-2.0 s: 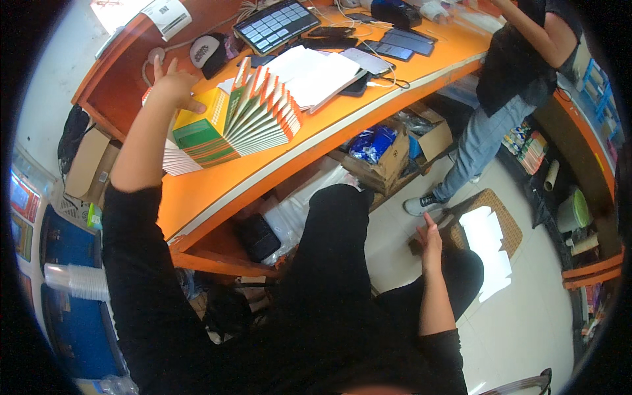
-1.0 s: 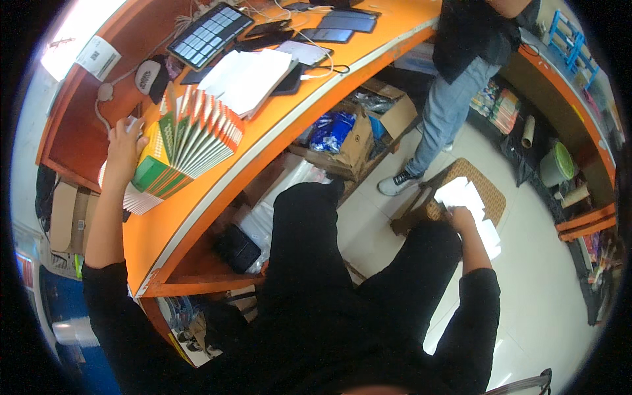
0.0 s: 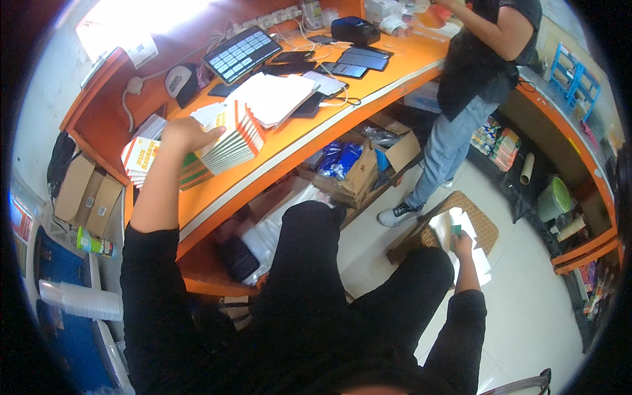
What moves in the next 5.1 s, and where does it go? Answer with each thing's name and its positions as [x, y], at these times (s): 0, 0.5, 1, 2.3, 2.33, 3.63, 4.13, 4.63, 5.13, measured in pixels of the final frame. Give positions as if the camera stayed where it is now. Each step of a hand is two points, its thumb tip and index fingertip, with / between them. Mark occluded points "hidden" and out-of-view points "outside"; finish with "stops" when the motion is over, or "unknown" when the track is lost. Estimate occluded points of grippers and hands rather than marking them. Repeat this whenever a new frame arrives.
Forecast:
printed paper food box: [183, 143] [170, 120] [170, 120] [170, 120] [170, 120] [170, 120] hidden hidden hidden
printed paper food box: [458, 235] [458, 230] [378, 253] [374, 251] [374, 251] [366, 247] [366, 242] [366, 242] [363, 237]
left hand: [227, 134]/[193, 135] [316, 210]/[317, 187] [380, 244]/[382, 217] [373, 234]/[374, 212] [373, 233]/[373, 212] [373, 230]/[374, 228] [366, 221]/[369, 221] [373, 231]/[375, 228] [362, 219]/[366, 214]
right hand: [451, 235]/[455, 234] [468, 218]/[467, 209] [384, 229]/[381, 226] [383, 235]/[372, 234] [381, 235]/[372, 233] [380, 229]/[381, 226] [379, 230]/[380, 228] [376, 231]/[377, 228] [373, 235]/[374, 226]

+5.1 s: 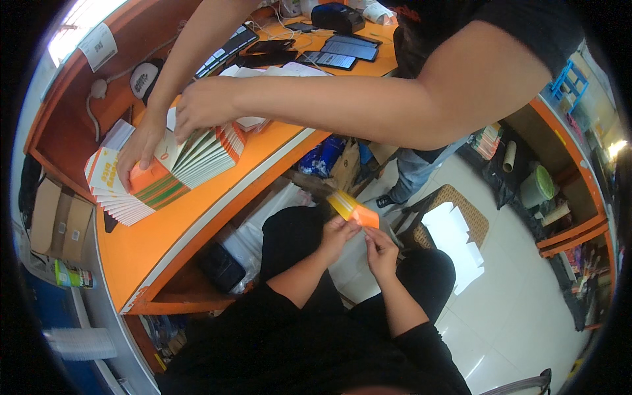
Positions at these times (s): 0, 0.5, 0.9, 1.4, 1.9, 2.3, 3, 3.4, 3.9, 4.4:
printed paper food box: [357, 242] [388, 224] [374, 242] [374, 246] [377, 244] [373, 250] [377, 214] [358, 240] [358, 232] [354, 235]
left hand: [354, 222]/[358, 215] [369, 239]/[361, 214] [359, 224]/[356, 226] [366, 231]/[361, 234] [365, 232]/[366, 236] [366, 234]/[369, 235] [357, 223]/[354, 223] [366, 226]/[366, 227] [368, 235]/[369, 233] [365, 233]/[367, 230]
right hand: [368, 239]/[368, 229] [388, 229]/[382, 228] [378, 235]/[376, 234] [371, 241]/[373, 238] [374, 233]/[373, 232] [374, 236]/[372, 235] [391, 235]/[395, 231] [365, 245]/[369, 239] [375, 237]/[379, 236] [373, 237]/[376, 239]

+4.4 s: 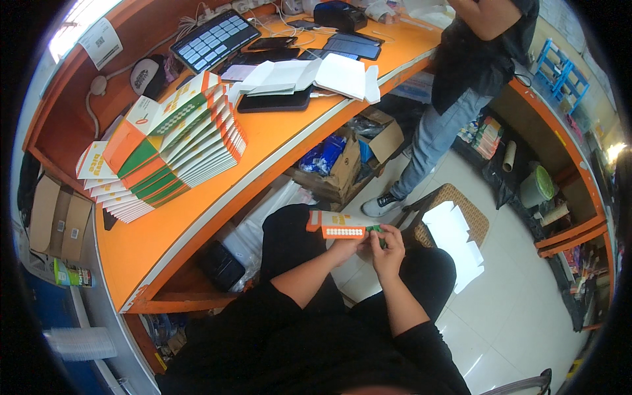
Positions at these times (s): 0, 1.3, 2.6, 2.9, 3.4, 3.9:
printed paper food box: [355, 233] [361, 235] [364, 258] [364, 257] [363, 255] [365, 251]
left hand: [366, 231]/[368, 228] [371, 237]/[374, 237] [373, 236]/[376, 234] [371, 233]/[376, 230] [367, 230]/[373, 230] [359, 221]/[351, 217]
right hand: [374, 235]/[377, 237] [374, 238]/[377, 233] [379, 233]/[382, 236] [374, 236]/[376, 237] [373, 235]/[376, 228] [389, 230]/[391, 226]

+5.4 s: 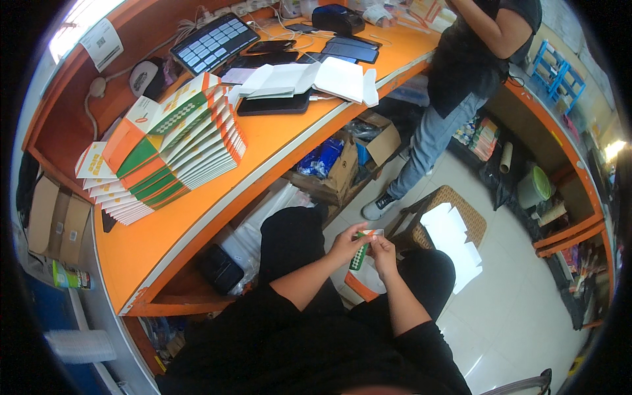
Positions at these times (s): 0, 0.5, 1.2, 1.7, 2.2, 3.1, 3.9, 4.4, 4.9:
printed paper food box: [363, 260] [356, 270] [386, 230] [377, 234] [362, 213] [141, 114] [148, 140] stops
left hand: [368, 236]/[369, 230] [365, 230]/[364, 231] [361, 229]/[359, 212] [369, 235]/[373, 230] [363, 244]/[360, 211] [140, 123]/[125, 112] [137, 151]/[125, 144] [141, 163]/[130, 144] [142, 142]/[139, 135]
right hand: [372, 237]/[365, 238] [380, 231]/[373, 244] [423, 229]/[414, 227] [376, 236]/[374, 242] [375, 231]/[365, 222] [382, 229]/[373, 226] [381, 231]/[372, 227] [378, 232]/[370, 228] [385, 228]/[380, 223]

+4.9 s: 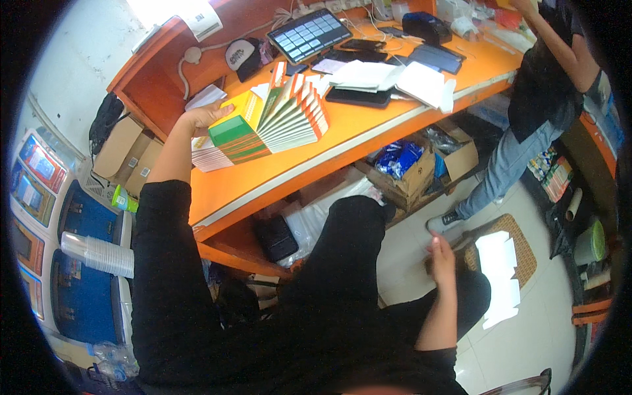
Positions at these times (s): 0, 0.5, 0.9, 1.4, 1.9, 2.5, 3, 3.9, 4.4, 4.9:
printed paper food box: [238, 111] [243, 113] [245, 107] [231, 96] stops
printed paper food box: [499, 276] [502, 264] [502, 259] [501, 255] [512, 255] [516, 253] [516, 249] [420, 234] [426, 245] [416, 250]
left hand: [234, 106]/[231, 101] [237, 111]/[240, 105] [242, 106]/[241, 98] [331, 213]/[343, 195] [415, 257]/[426, 248] [423, 266]/[429, 261] [418, 267]/[425, 262] [427, 249]/[429, 214] [426, 239]/[422, 236] [425, 237]/[419, 237]
right hand: [439, 238]/[436, 232] [485, 246]/[492, 243] [487, 251]/[491, 249] [488, 253]/[496, 255] [500, 244]/[504, 246] [509, 248]/[514, 244] [513, 245]/[517, 243] [416, 245]/[425, 228] [446, 236]/[446, 238] [428, 242]/[430, 240]

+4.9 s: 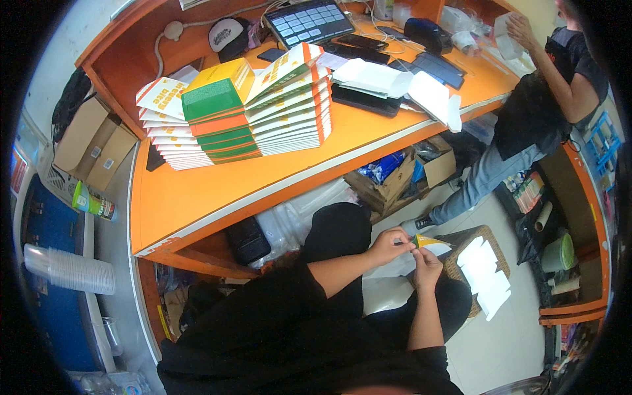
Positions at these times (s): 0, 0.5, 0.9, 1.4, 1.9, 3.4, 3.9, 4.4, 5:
printed paper food box: [405, 261] [405, 264] [407, 264] [398, 258] [394, 263] [429, 236] [405, 258] stops
left hand: [411, 247]/[405, 246] [411, 249]/[413, 239] [402, 239]/[411, 230] [408, 240]/[405, 236] [408, 251]/[410, 248] [406, 262]/[413, 232] [403, 239]/[400, 241] [406, 243]/[404, 245] [407, 245]/[406, 248]
right hand: [413, 251]/[415, 249] [424, 249]/[415, 249] [436, 248]/[445, 245] [406, 255]/[409, 256] [413, 252]/[414, 252] [416, 249]/[412, 246] [405, 253]/[410, 251] stops

